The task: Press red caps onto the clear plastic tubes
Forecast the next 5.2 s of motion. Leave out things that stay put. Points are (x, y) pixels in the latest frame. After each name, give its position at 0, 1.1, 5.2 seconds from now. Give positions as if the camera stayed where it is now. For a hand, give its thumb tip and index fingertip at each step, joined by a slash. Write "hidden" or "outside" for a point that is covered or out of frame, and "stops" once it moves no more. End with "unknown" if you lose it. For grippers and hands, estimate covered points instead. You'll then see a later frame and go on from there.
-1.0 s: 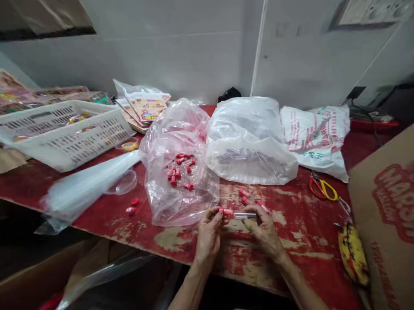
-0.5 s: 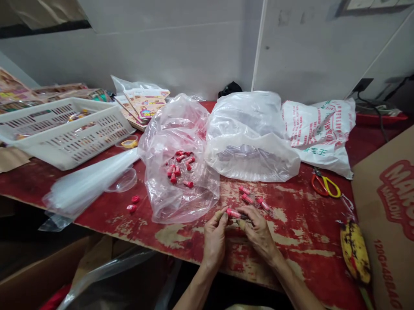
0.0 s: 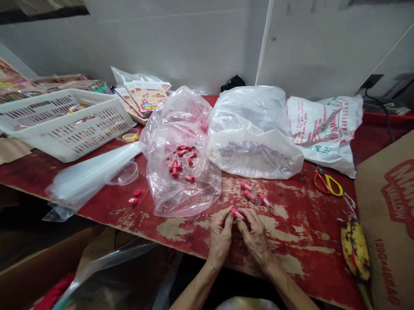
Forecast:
red cap with pink insert: (235, 213) (261, 188) (263, 186)
clear plastic tube: (241, 217) (268, 192) (269, 193)
left hand: (234, 215)/(237, 211) (226, 222)/(236, 213) (174, 283)/(175, 284)
right hand: (240, 220)/(236, 212) (271, 188)/(266, 185) (276, 192)/(272, 189)

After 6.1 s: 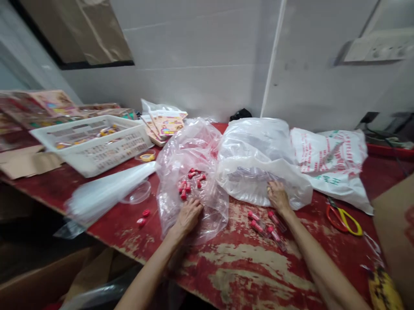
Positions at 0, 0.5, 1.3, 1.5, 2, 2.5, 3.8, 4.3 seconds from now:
red cap with pink insert: hidden (195, 209) (239, 239) (244, 246) (251, 251) (249, 239) hidden (253, 232)
clear plastic tube: hidden hidden (255, 245) (256, 250) (256, 258) (254, 247) hidden (261, 241)
red cap with pink insert: hidden hidden hidden hidden hidden hidden (231, 246) (244, 255)
clear plastic tube: hidden hidden hidden hidden hidden hidden (253, 230) (259, 259)
left hand: (197, 211)/(202, 211) (198, 211)/(198, 207) (240, 241)/(236, 233) (243, 245)/(242, 237) (245, 249)/(251, 242) (197, 188)/(199, 186) (230, 245)/(228, 239) (243, 254)/(241, 249)
right hand: (270, 189)/(265, 184) (266, 185)/(265, 183) (264, 252)/(256, 241) (262, 257)/(254, 244) (253, 258)/(248, 249) (258, 252)/(252, 239) (256, 228)/(255, 222) (256, 262)/(252, 253)

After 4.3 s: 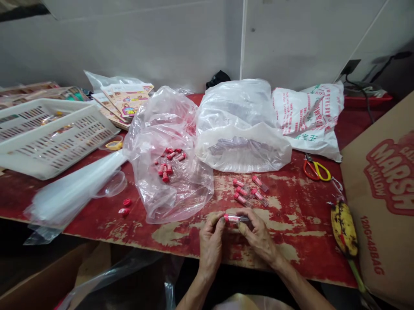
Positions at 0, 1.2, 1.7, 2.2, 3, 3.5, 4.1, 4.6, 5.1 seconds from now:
red cap with pink insert: (230, 218) (228, 210) stops
red cap with pink insert: hidden (169, 178) (209, 208) (207, 208) (227, 219) (222, 219) (229, 224) (237, 224) (240, 225)
clear plastic tube: hidden hidden hidden hidden (247, 213) (246, 225) (246, 225) (248, 228) (251, 228)
left hand: (226, 219)/(226, 214) (172, 177)/(171, 175) (207, 212)/(208, 210) (206, 210)/(206, 209) (223, 223)/(220, 216) (217, 221)/(215, 215) (225, 224)/(223, 219) (232, 227)/(235, 218) (238, 230)/(232, 216)
right hand: (239, 223)/(235, 216) (237, 176)/(234, 176) (210, 149)/(213, 146) (220, 157)/(218, 151) (241, 218)/(247, 207) (249, 231)/(250, 210) (249, 229)/(244, 221) (245, 231)/(239, 223) (245, 232)/(245, 225)

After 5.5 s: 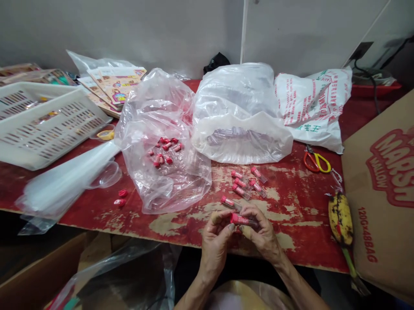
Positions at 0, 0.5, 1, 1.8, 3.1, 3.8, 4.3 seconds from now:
red cap with pink insert: (236, 219) (239, 216) (267, 202) (279, 193) (272, 203) (278, 196) (282, 197)
clear plastic tube: (248, 222) (251, 214) (277, 201) (288, 192) (282, 199) (284, 201) (291, 191)
left hand: (234, 224)/(231, 215) (235, 220)/(234, 220) (243, 213)/(245, 210) (212, 188)/(214, 184) stops
right hand: (242, 227)/(242, 218) (250, 218)/(253, 207) (270, 205)/(277, 189) (282, 194)/(288, 183) (279, 202)/(283, 192) (279, 199)/(282, 190) (290, 194)/(294, 186)

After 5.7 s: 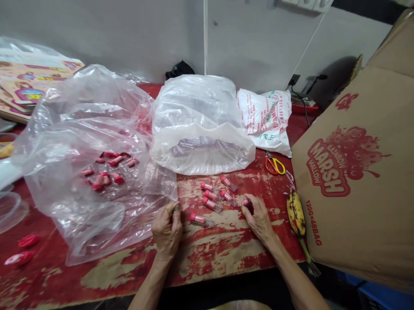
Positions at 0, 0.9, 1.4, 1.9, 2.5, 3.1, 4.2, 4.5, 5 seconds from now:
red cap with pink insert: (224, 180) (224, 180) (224, 180) (224, 180) (224, 180) (240, 198) (240, 222) stops
clear plastic tube: (231, 186) (231, 186) (231, 186) (231, 186) (231, 186) (251, 199) (248, 213) (250, 220) (247, 221)
red cap with pink insert: (245, 202) (241, 210) (249, 209) (246, 209) (245, 199) (244, 190) stops
clear plastic tube: (250, 206) (246, 213) (259, 206) (254, 211) (246, 197) (240, 183) stops
right hand: (246, 205)/(247, 194) (243, 214)/(242, 203) (253, 208)/(258, 197) (245, 214)/(245, 202) (242, 186)/(239, 174) (251, 199)/(249, 192) (248, 216)/(252, 205) (247, 225)/(244, 211) (242, 225)/(237, 213)

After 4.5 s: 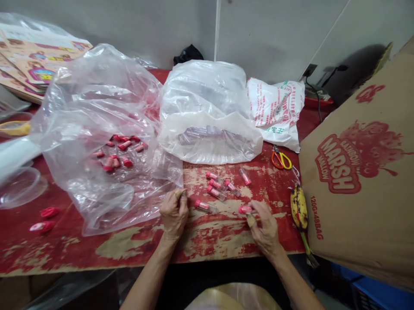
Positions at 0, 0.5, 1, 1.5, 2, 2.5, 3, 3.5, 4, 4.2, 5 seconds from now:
red cap with pink insert: (244, 209) (241, 209) (245, 212) (243, 212) (236, 213) (246, 215) (240, 215) (239, 212) (238, 214) (235, 215) (240, 217)
clear plastic tube: (252, 210) (249, 211) (252, 204) (251, 205) (252, 206) (253, 206) (250, 207) (247, 216) (246, 219) (244, 209) (248, 212)
right hand: (248, 215)/(246, 201) (243, 215)/(239, 203) (252, 208)/(254, 193) (249, 212)/(251, 197) (242, 216)/(237, 203) (251, 207)/(252, 196) (248, 212)/(253, 195) (244, 217)/(241, 207) (241, 219)/(236, 208) (240, 216)/(241, 203) (247, 215)/(250, 205)

